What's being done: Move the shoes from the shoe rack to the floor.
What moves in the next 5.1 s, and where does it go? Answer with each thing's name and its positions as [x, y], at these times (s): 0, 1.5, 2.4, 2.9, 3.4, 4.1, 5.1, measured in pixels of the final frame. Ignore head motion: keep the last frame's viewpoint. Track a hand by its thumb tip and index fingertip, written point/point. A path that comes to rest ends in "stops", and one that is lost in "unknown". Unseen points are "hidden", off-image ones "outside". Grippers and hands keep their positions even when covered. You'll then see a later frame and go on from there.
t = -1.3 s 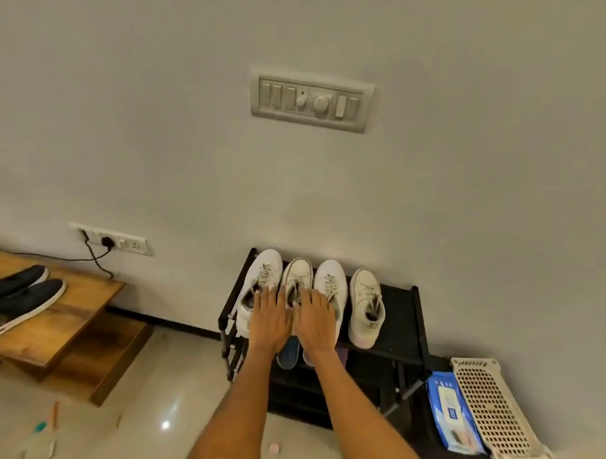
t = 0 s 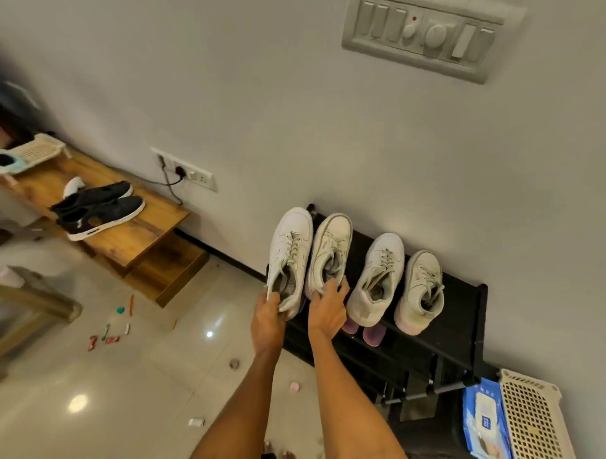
white sneaker: [290, 257] outside stops
cream sneaker: [330, 254] [128, 446] stops
white sneaker: [378, 278] [378, 278] [378, 278] [378, 278] [385, 276] [356, 266] [141, 386]
cream sneaker: [420, 292] [420, 292] [420, 292] [420, 292] [424, 290] [393, 268] [173, 355]
left hand: [284, 303]/[281, 299] outside [164, 403]/[159, 392] [315, 318]/[310, 297] [373, 315]/[368, 294] [348, 309]/[347, 301] [161, 421]/[160, 416]
right hand: [316, 293]/[328, 285] outside/[147, 457] [186, 390]/[192, 379] [329, 315]/[335, 305] [409, 323]/[432, 311] [378, 303]/[389, 300] [186, 388]/[189, 373]

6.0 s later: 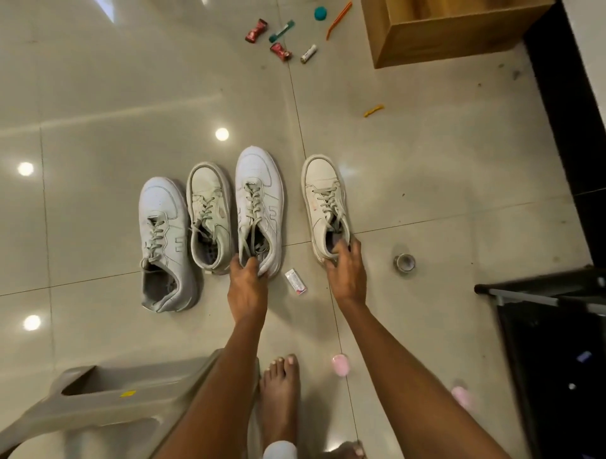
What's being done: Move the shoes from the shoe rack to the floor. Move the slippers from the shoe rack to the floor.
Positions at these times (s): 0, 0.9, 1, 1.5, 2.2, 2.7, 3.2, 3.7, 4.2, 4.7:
left hand: [263, 276]/[259, 268] [579, 432]/[552, 375] outside unknown
right hand: [329, 263]/[334, 245] outside/[585, 415] outside unknown

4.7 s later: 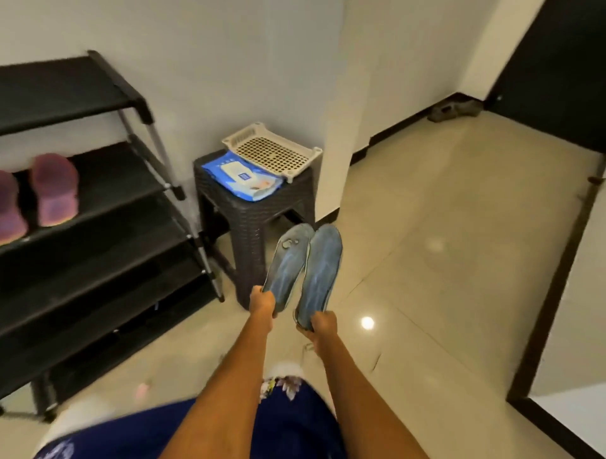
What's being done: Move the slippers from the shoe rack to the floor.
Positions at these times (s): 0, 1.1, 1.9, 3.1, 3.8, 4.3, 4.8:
blue slipper insole with curled mark: [287, 266] [299, 291] [296, 296] stops
blue slipper insole: [319, 274] [319, 303] stops
pink slipper insole: [8, 208] [8, 208] [8, 208] [3, 203] [212, 264] [345, 305] [346, 318]
pink slipper insole: [55, 189] [55, 189] [55, 189] [51, 191] [236, 274] [368, 315] [366, 334]
left hand: [264, 296]/[266, 289] [278, 308]/[272, 304] [160, 250]/[173, 246] outside [185, 281]/[196, 280] [331, 311]/[337, 310] [333, 324]/[335, 318]
right hand: [309, 317]/[309, 312] [308, 332]/[312, 333] [185, 251]/[180, 252] [64, 203]/[83, 200] [238, 310]/[236, 312] [358, 334]/[361, 336] [357, 349]/[358, 350]

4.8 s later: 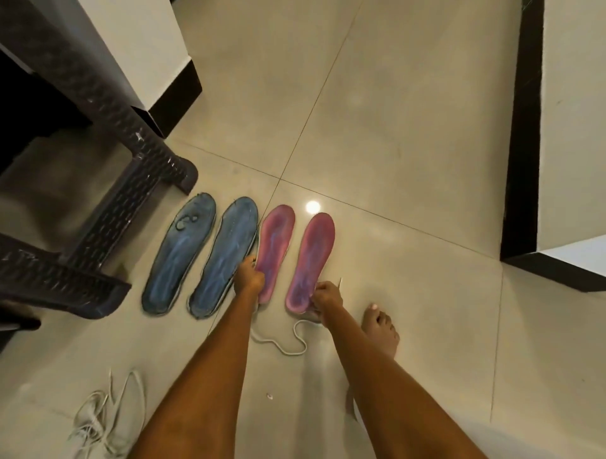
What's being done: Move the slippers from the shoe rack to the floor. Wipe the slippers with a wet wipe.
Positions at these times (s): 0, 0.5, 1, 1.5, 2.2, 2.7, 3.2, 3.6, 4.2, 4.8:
pink slipper insole: [274, 248] [259, 241] stops
left hand: [253, 275]/[255, 261] [238, 285]/[242, 265] outside unknown
right hand: [304, 292]/[306, 290] [286, 309]/[280, 298] outside unknown

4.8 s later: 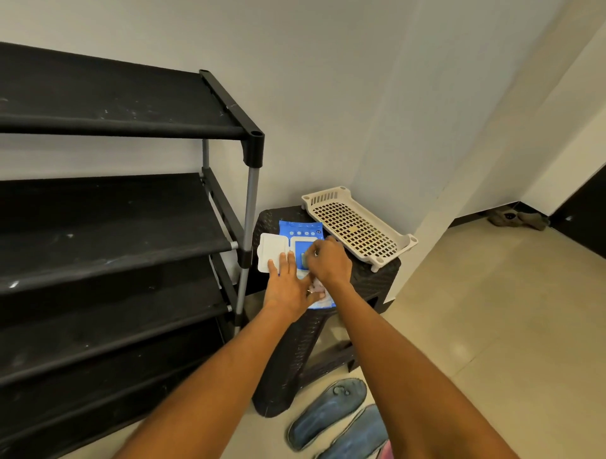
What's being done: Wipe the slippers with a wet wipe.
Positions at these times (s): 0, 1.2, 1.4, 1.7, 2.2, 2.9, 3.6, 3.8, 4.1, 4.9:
blue wet wipes pack: [304, 262] [313, 265] [312, 266] [311, 265] [311, 263] [304, 261] [307, 258] [306, 258] [302, 259] [294, 235]
pale green wet wipe: hidden [342, 237] [327, 258] hidden hidden hidden [330, 256] [331, 255] [332, 252] [334, 246]
left hand: [320, 290]/[312, 262] [325, 288]/[317, 263] [323, 287]/[310, 261] [318, 291]/[310, 270] [288, 254]/[285, 262] [303, 268]/[287, 248] [317, 274]/[308, 242] [322, 278]/[315, 252] [322, 279]/[314, 252] [312, 249]/[300, 228]
right hand: [311, 247]/[312, 249] [357, 223]/[358, 225] [319, 254]/[318, 250] [317, 266]/[309, 256] [310, 276]/[309, 254] [316, 263]/[308, 246] [329, 255]/[327, 248] [340, 247]/[335, 239] [315, 267]/[313, 247] [336, 238]/[336, 235]

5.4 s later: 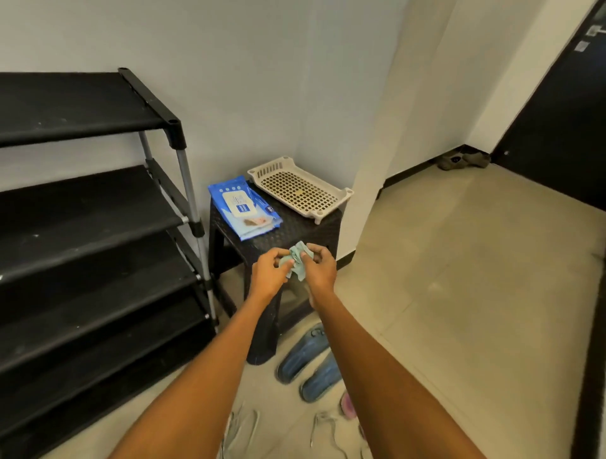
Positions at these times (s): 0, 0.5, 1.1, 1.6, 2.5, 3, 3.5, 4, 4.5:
blue slipper insole with curled mark: [303, 353] [303, 353] [313, 347] [310, 346] [183, 388] [177, 384] [201, 385] [187, 382] [175, 358]
pale green wet wipe: [297, 259] [344, 323] [322, 367] [325, 353] [217, 401] [118, 281] [50, 250] outside [98, 277]
left hand: [290, 261]/[290, 256] [320, 320]/[325, 316] [297, 366]/[285, 356] [301, 369]/[290, 360] outside/[135, 243] outside/[91, 216] [12, 233]/[114, 224] outside/[72, 209] outside/[72, 224]
right hand: [302, 255]/[304, 247] [346, 318]/[348, 316] [324, 363]/[324, 358] [326, 348]/[326, 344] [195, 400]/[173, 396] [118, 256]/[101, 233] [16, 244]/[1, 243] [7, 297]/outside [102, 273]/[74, 254]

